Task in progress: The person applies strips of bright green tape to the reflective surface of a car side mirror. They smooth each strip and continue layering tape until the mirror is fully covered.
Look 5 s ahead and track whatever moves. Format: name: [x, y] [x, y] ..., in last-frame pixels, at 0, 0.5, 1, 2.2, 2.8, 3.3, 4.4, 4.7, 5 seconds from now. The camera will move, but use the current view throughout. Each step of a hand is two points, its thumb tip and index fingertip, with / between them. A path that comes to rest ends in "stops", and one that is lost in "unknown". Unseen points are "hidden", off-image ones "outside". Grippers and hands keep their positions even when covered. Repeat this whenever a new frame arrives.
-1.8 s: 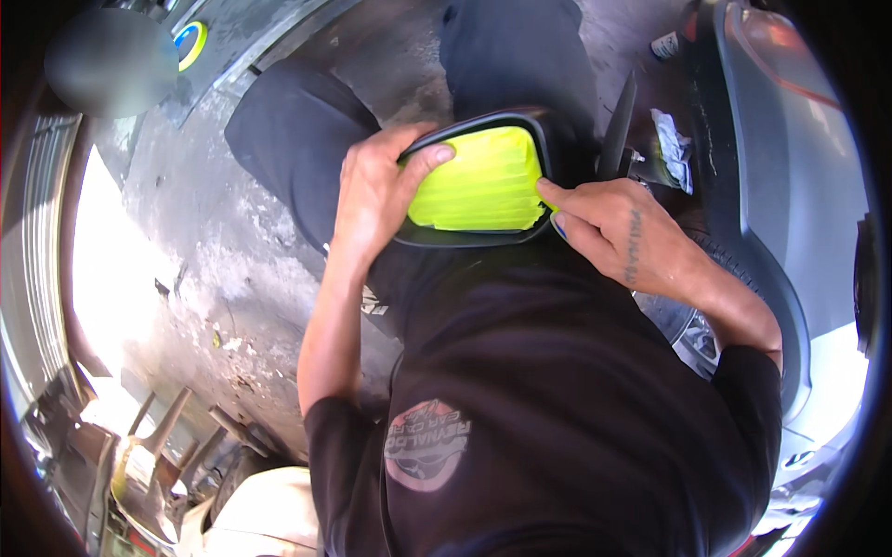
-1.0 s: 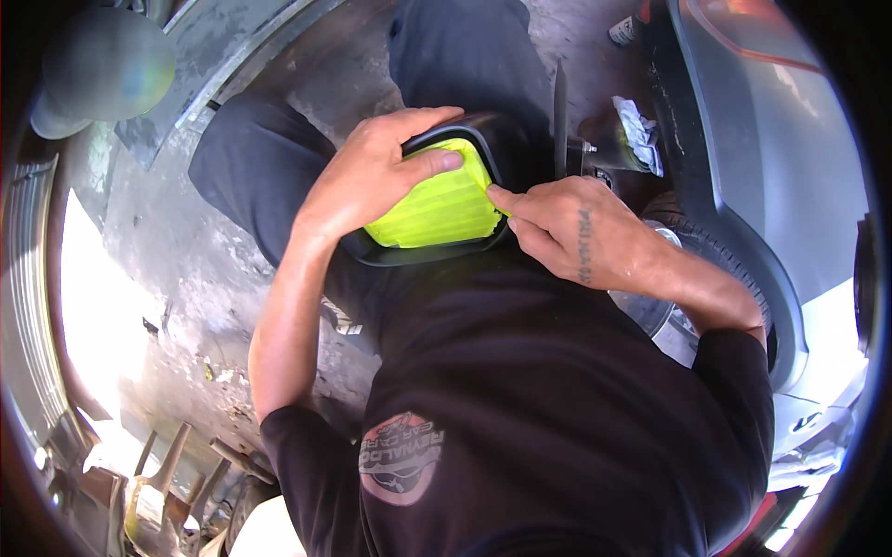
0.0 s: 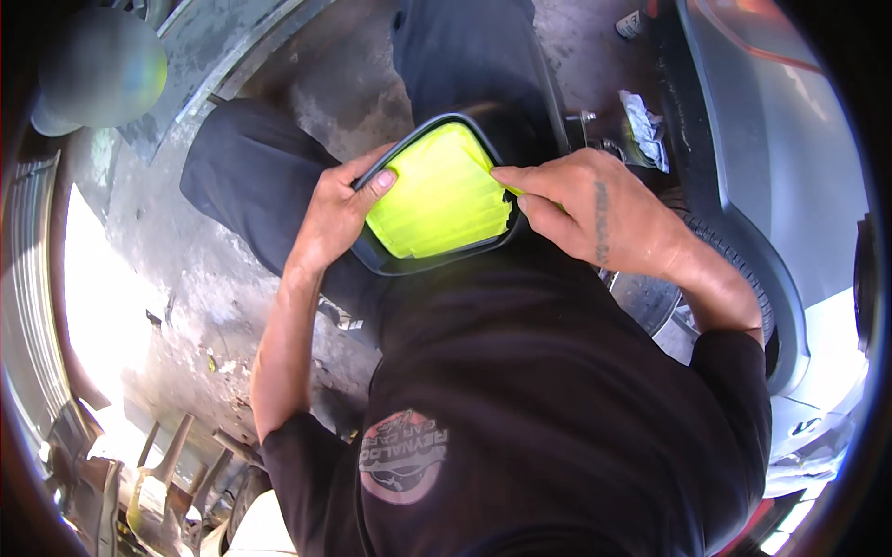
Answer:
black car side mirror with green-taped glass: [439, 189] [434, 159] [442, 161] [439, 153] [445, 148] [445, 140] [437, 140] [429, 138] [431, 145]
green tape roll with blue core: hidden hidden hidden [501, 150] hidden hidden [502, 220] stops
left hand: [397, 171]/[398, 151] [383, 185]/[377, 163] [416, 219]/[377, 165] [389, 181]/[424, 121] [383, 181]/[419, 125] [449, 196]/[474, 155] [433, 204]/[473, 165] [428, 212]/[459, 166] [434, 190]/[417, 141]
right hand: [536, 196]/[508, 170] [504, 126]/[485, 114] [508, 145]/[501, 133] [514, 153]/[471, 121] [529, 190]/[507, 172] [525, 195]/[502, 177] [512, 222]/[480, 178] stops

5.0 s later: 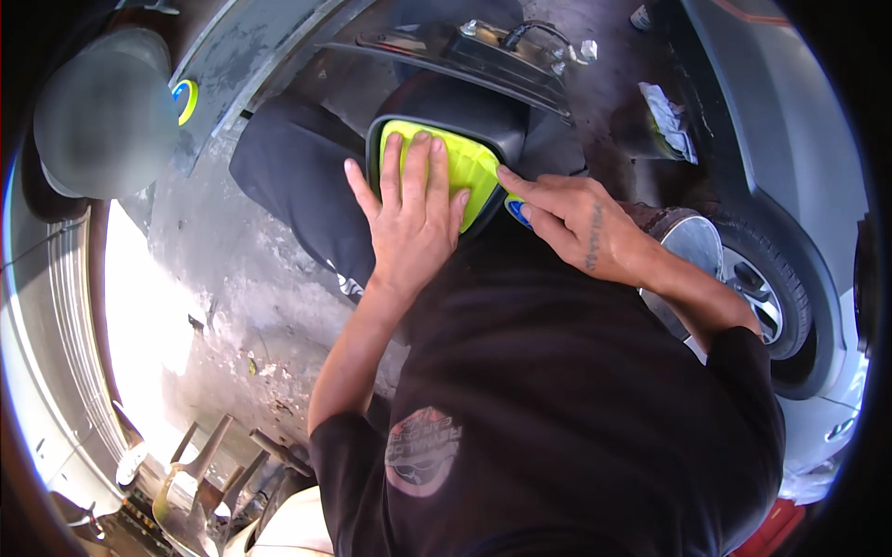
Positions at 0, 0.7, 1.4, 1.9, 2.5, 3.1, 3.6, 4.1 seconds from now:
black car side mirror with green-taped glass: [449, 146] [441, 153] [415, 147] [409, 133] [403, 130] [400, 126] [412, 135] [434, 155]
green tape roll with blue core: [520, 212] [517, 204] [473, 123] [436, 67] [447, 64] [432, 87] [476, 127] [491, 154]
left hand: [456, 190]/[435, 144] [404, 124]/[391, 94] [346, 177]/[358, 164] [359, 159]/[365, 144] [370, 170]/[332, 127] [363, 171]/[361, 110] [365, 184]/[386, 112] [389, 180]/[420, 127]
right hand: [531, 210]/[498, 172] [532, 205]/[499, 171] [457, 90]/[420, 96] [426, 53]/[394, 72] [418, 62]/[387, 79] [430, 79]/[415, 81] [469, 116]/[443, 108] [501, 149]/[488, 151]

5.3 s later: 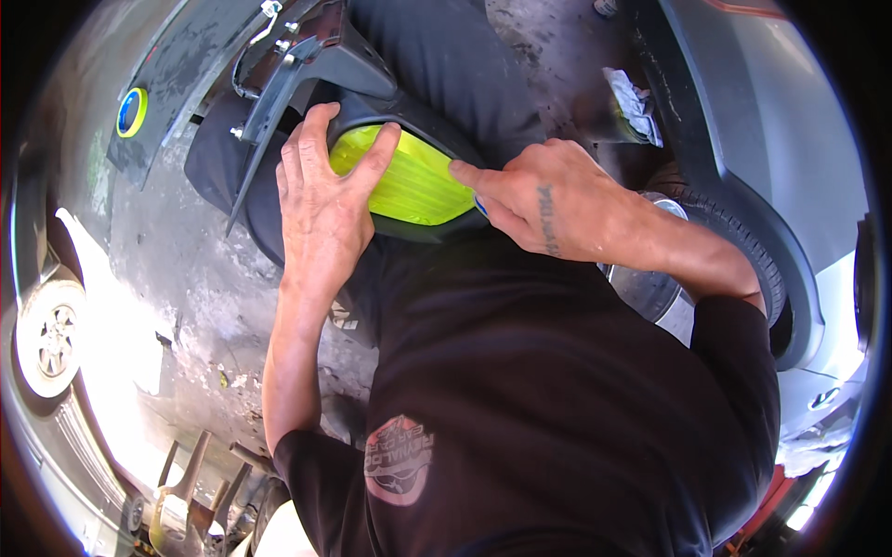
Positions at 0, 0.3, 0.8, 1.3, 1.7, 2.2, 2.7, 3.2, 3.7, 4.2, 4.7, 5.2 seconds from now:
black car side mirror with green-taped glass: [401, 159] [402, 161] [393, 158] [397, 156] [383, 154] [384, 155] [391, 158] [397, 158] [394, 156] [401, 158] [398, 161] [406, 160]
green tape roll with blue core: [482, 207] [482, 210] [482, 213] [492, 216] [492, 219] [497, 217] [498, 218] [500, 220] [519, 218] [524, 233] stops
left hand: [347, 184]/[395, 128] [350, 187]/[401, 131] [396, 195]/[435, 158] [398, 195]/[441, 155] [435, 208]/[450, 163] [400, 201]/[385, 158] [333, 168]/[309, 121] [347, 176]/[394, 135] [397, 184]/[453, 151] [396, 185]/[455, 152] [332, 151]/[313, 111] [354, 116]/[320, 79]
right hand: [491, 206]/[470, 175] [489, 209]/[464, 172] [487, 211]/[454, 171] [502, 216]/[478, 179] [498, 205]/[474, 175] [499, 207]/[481, 175] [500, 202]/[478, 171] [503, 204]/[478, 172] [527, 209]/[503, 177] [518, 219]/[500, 199] [518, 214]/[498, 192] [518, 213]/[496, 188]

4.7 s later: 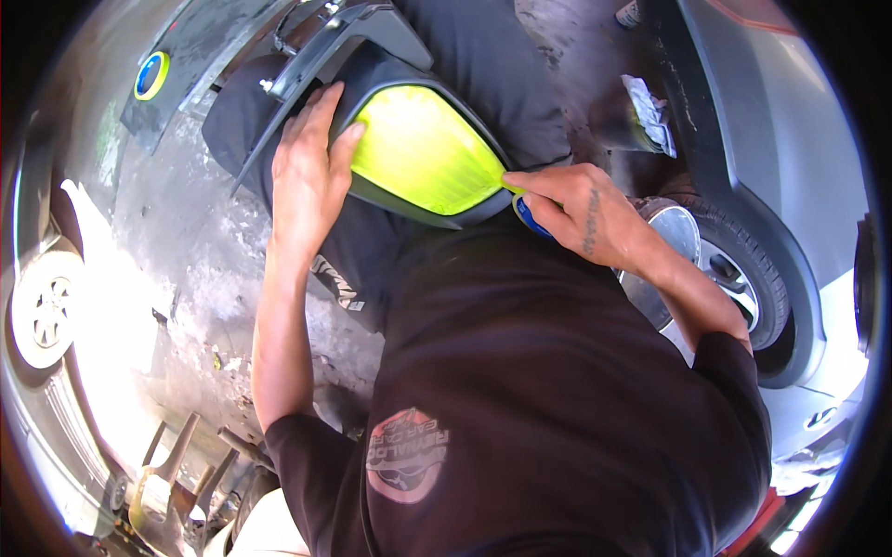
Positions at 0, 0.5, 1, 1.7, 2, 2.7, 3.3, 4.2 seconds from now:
black car side mirror with green-taped glass: [418, 139] [425, 141] [428, 136] [474, 142] [497, 143] [503, 150] stops
green tape roll with blue core: [534, 213] [539, 214] [557, 213] [605, 126] [620, 131] [645, 193] [616, 185] [593, 213]
left hand: [352, 124]/[337, 84] [377, 93]/[346, 55] [365, 91]/[345, 52] [430, 161]/[387, 121] [490, 131]/[524, 98] [502, 134]/[558, 117] [526, 141]/[567, 123] [524, 134]/[568, 127]
right hand: [535, 200]/[515, 178] [535, 199]/[514, 174] [545, 190]/[523, 169] [604, 128]/[600, 120] [613, 131]/[604, 121] [638, 168]/[628, 171] [615, 189]/[587, 157] [605, 214]/[588, 178]

